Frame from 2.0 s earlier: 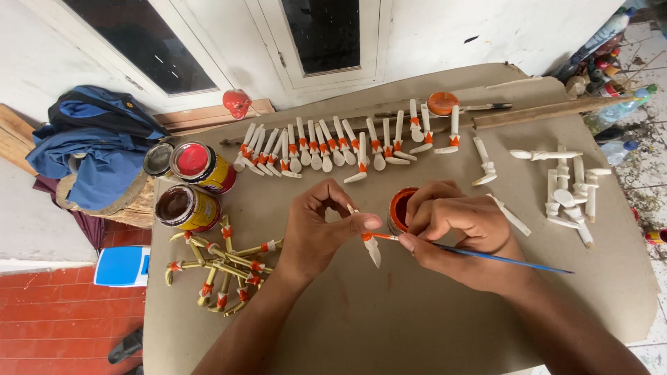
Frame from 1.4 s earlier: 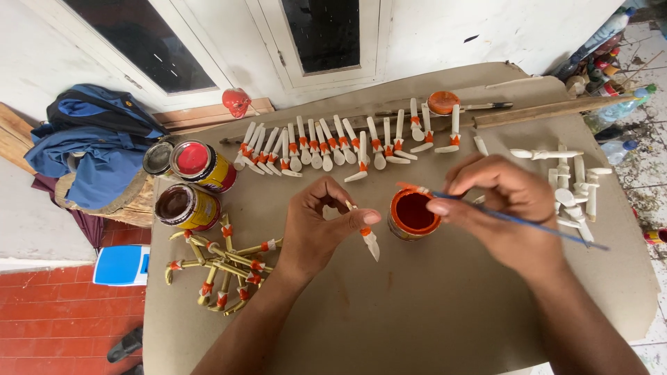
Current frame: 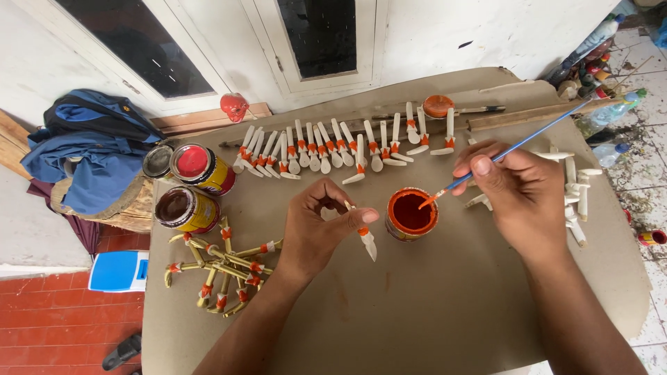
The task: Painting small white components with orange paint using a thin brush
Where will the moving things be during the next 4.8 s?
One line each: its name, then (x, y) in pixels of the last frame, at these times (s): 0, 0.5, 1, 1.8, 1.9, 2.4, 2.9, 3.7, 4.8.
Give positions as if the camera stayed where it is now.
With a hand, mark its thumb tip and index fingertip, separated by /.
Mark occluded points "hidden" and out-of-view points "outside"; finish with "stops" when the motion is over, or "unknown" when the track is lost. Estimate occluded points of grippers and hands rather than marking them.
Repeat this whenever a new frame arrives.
thin blue paintbrush: (500, 156) (490, 225) (467, 243) (475, 240) (477, 241) (471, 244) (477, 240) (482, 238) (485, 234)
left hand: (376, 212)/(347, 215) (375, 209)/(349, 214) (374, 211)/(351, 212) (373, 208)/(358, 209) (372, 207)/(360, 208) (372, 208)/(358, 208) (370, 205)/(368, 199) (366, 204)/(370, 196) (362, 201)/(377, 191)
right hand: (476, 162)/(464, 174) (421, 237)/(446, 222) (398, 244)/(428, 241) (406, 237)/(437, 234) (406, 238)/(439, 236) (400, 241)/(434, 239) (406, 234)/(436, 236) (413, 235)/(442, 232) (416, 225)/(442, 226)

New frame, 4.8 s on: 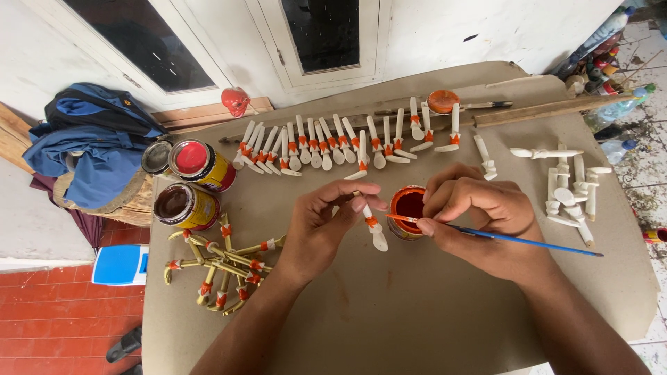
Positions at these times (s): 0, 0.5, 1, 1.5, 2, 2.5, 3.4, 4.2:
small white puppet limb with orange band: (372, 222) (370, 221) (371, 221) (366, 228) (366, 234) stops
thin blue paintbrush: (492, 235) (481, 241) (485, 241) (484, 239) (476, 246) (475, 248) stops
left hand: (364, 199)/(380, 189) (362, 198)/(378, 188) (362, 198)/(378, 188) (375, 210)/(358, 208) (376, 214)/(359, 212) stops
right hand: (420, 224)/(447, 226) (407, 234)/(440, 237) (413, 232)/(443, 234) (414, 241)/(431, 229) (405, 248)/(429, 243) (403, 251)/(429, 247) (400, 249)/(427, 244) (402, 255)/(430, 253)

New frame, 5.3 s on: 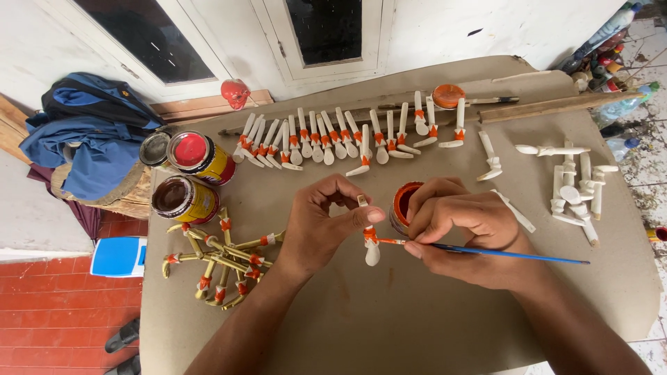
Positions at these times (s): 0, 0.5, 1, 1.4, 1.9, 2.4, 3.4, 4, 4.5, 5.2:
left hand: (382, 212)/(365, 210) (382, 212)/(364, 210) (382, 211)/(365, 209) (383, 211)/(366, 210) (384, 212)/(364, 210) (383, 213)/(358, 211) (385, 216)/(353, 214) stops

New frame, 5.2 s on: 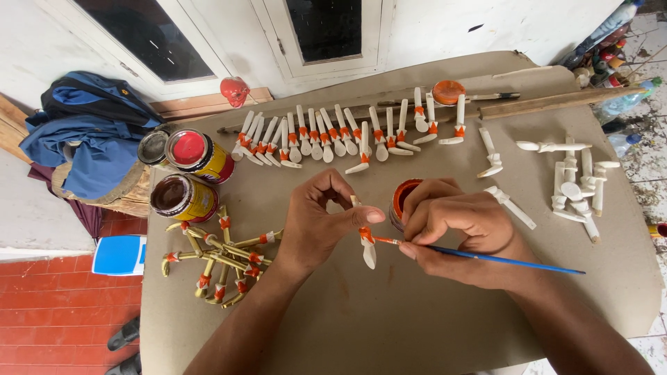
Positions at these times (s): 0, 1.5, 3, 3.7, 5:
thin blue paintbrush: (477, 256) (478, 256) (468, 259) (469, 259) (464, 266)
right hand: (400, 251)/(431, 250) (400, 251)/(432, 249) (392, 251)/(421, 252) (390, 250)/(420, 251) (386, 250)/(418, 255)

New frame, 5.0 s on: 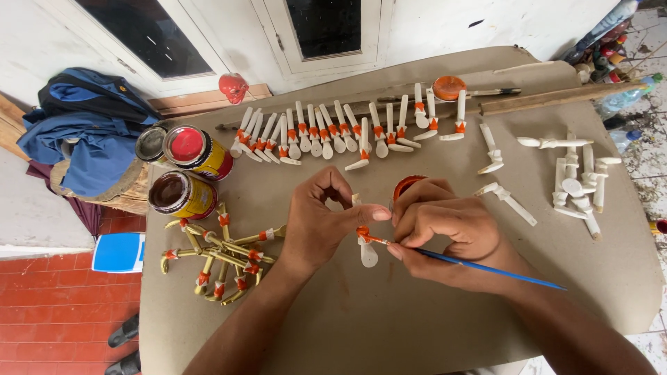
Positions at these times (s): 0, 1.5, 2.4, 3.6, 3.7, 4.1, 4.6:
small white puppet limb with orange band: (364, 232) (364, 232) (363, 231) (370, 219) stops
thin blue paintbrush: (466, 264) (464, 263) (470, 262) (492, 253) (483, 254) stops
left hand: (388, 210)/(346, 209) (391, 210)/(348, 209) (388, 208)/(346, 210) (377, 195)/(367, 196) (376, 194)/(371, 192) (371, 191)/(375, 190) (370, 191)/(374, 189)
right hand: (387, 248)/(419, 253) (385, 248)/(417, 253) (390, 251)/(423, 256) (408, 235)/(441, 240) (401, 240)/(433, 244) (403, 235)/(435, 241) (399, 239)/(434, 245)

